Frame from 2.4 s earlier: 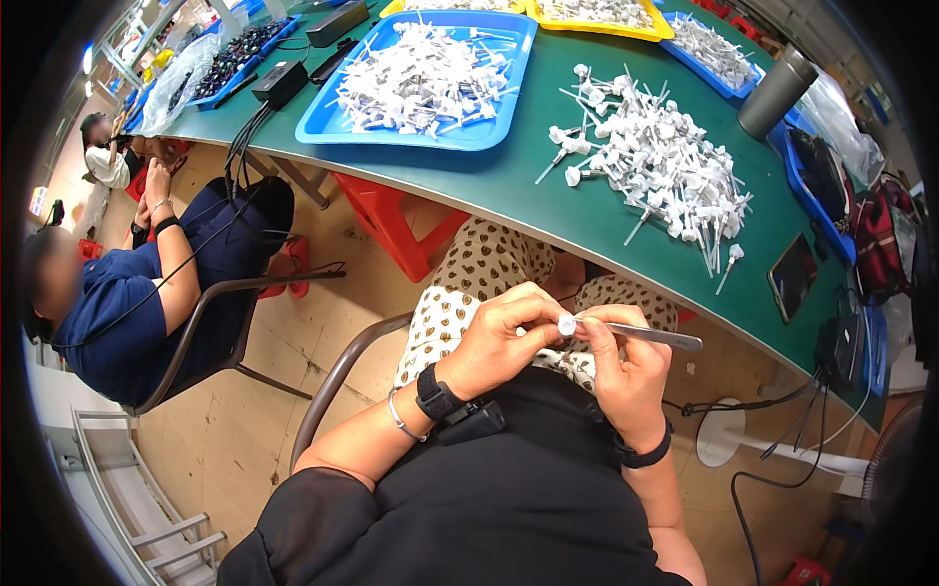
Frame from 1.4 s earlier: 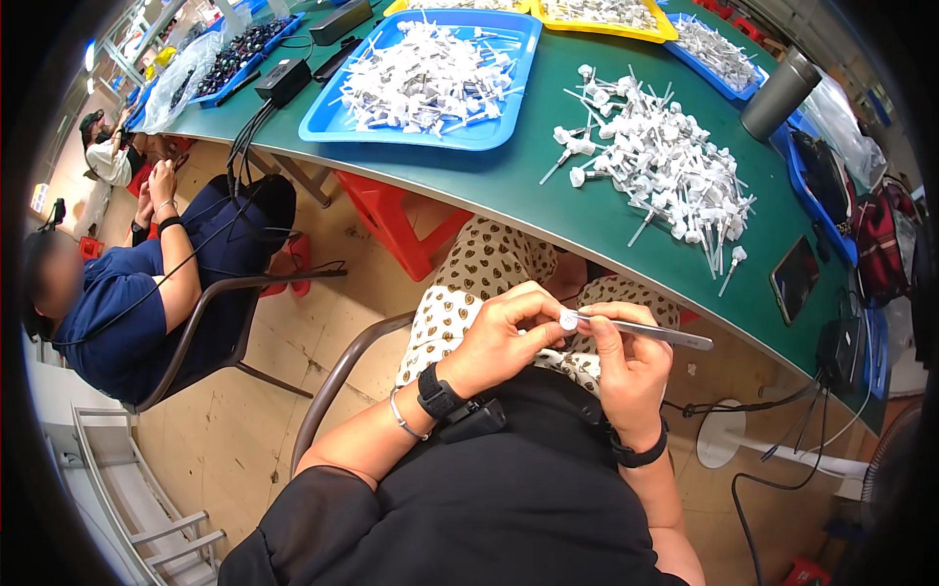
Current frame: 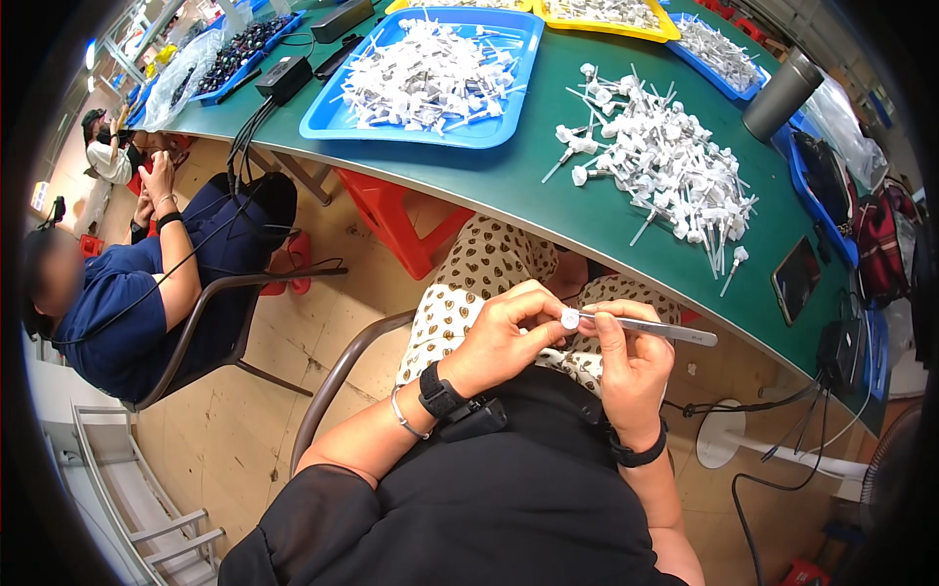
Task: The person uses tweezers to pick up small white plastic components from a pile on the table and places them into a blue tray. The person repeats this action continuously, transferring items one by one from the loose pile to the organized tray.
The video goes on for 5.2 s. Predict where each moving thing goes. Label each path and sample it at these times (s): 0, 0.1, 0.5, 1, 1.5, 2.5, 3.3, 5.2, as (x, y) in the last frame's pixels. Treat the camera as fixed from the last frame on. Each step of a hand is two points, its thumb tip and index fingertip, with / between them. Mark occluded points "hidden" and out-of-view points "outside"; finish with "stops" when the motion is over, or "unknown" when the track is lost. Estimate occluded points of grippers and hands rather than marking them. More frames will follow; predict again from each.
metal tweezers: (650, 327) (650, 328) (650, 330) (645, 327) (640, 330) (645, 330) (644, 332) (697, 323)
white plastic component with stem: (569, 318) (570, 319) (570, 321) (569, 323) (568, 325) hidden (567, 318) (589, 254)
right hand: (600, 317)/(597, 311) (599, 317)/(597, 311) (595, 317)/(595, 312) (594, 319)/(590, 315) (589, 318)/(589, 315) (593, 319)/(592, 310) (596, 318)/(591, 314) (662, 310)/(657, 296)

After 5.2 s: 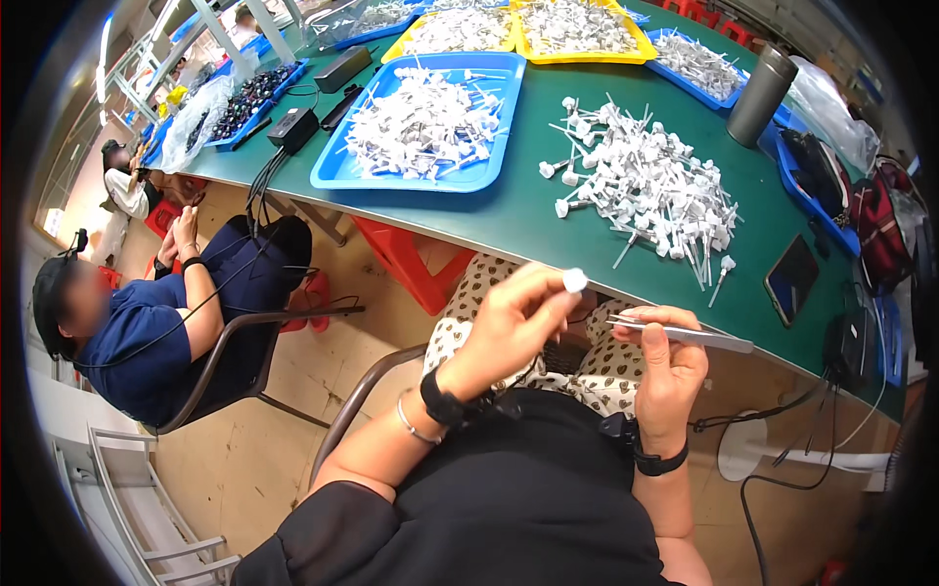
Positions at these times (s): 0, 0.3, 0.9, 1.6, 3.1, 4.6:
metal tweezers: (681, 334) (670, 341) (662, 349) (656, 352) (656, 352) (653, 346)
white plastic component with stem: (574, 280) (590, 328) (582, 333) stops
left hand: (569, 295)/(578, 281) (583, 340)/(592, 328) (580, 339)/(583, 329) (575, 341)/(582, 330) stops
right hand: (645, 325)/(640, 313) (623, 333)/(623, 318) (610, 336)/(613, 327) (607, 336)/(607, 329) stops

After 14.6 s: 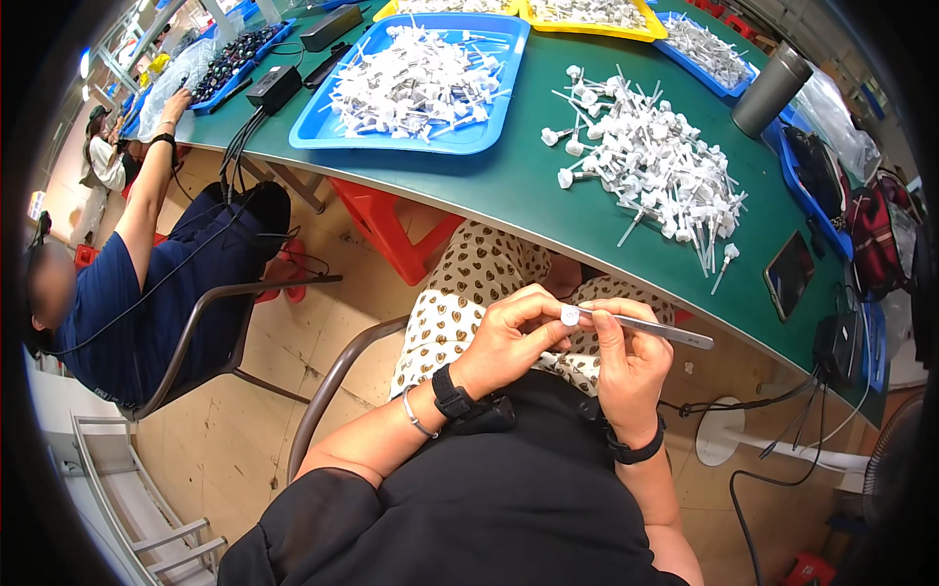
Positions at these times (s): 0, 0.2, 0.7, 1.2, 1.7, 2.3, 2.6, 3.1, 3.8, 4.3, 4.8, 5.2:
metal tweezers: (648, 327) (648, 325) (646, 324) (648, 325) (644, 325) (657, 332) (657, 329) (662, 324) (690, 325) (678, 322) stops
white plastic component with stem: (570, 317) (571, 318) (569, 323) (571, 323) (573, 324) (572, 318) (569, 316) (560, 307) (486, 100) (514, 161) hidden hidden
right hand: (596, 313)/(594, 306) (598, 314)/(594, 309) (593, 314)/(591, 315) (594, 316)/(590, 316) (591, 316)/(590, 315) (602, 317)/(605, 309) (605, 315)/(606, 307) (614, 311)/(616, 299) (649, 308)/(648, 298) (639, 308)/(639, 300) (638, 305)/(636, 298) (647, 304)/(644, 297)

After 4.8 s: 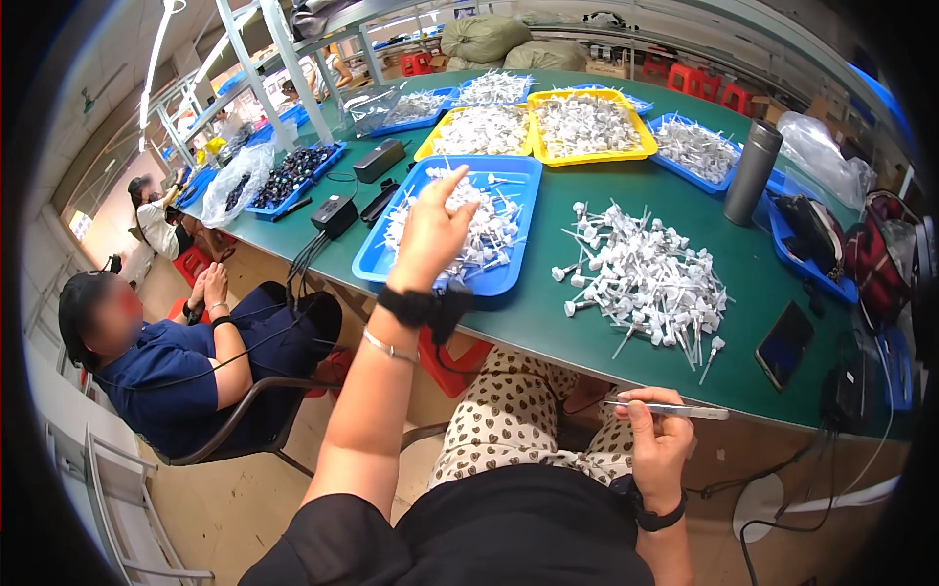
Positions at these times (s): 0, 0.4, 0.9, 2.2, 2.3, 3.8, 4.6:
metal tweezers: (666, 409) (670, 406) (670, 409) (644, 421) stops
white plastic component with stem: (569, 308) (578, 302) (560, 332) (578, 418) stops
left hand: (474, 205)/(466, 175) (574, 314)/(577, 289) (565, 345)/(572, 315) (579, 425)/(585, 417) stops
right hand: (630, 402)/(630, 396) (637, 399)/(636, 395) (633, 404)/(634, 395) (600, 415)/(599, 410) stops

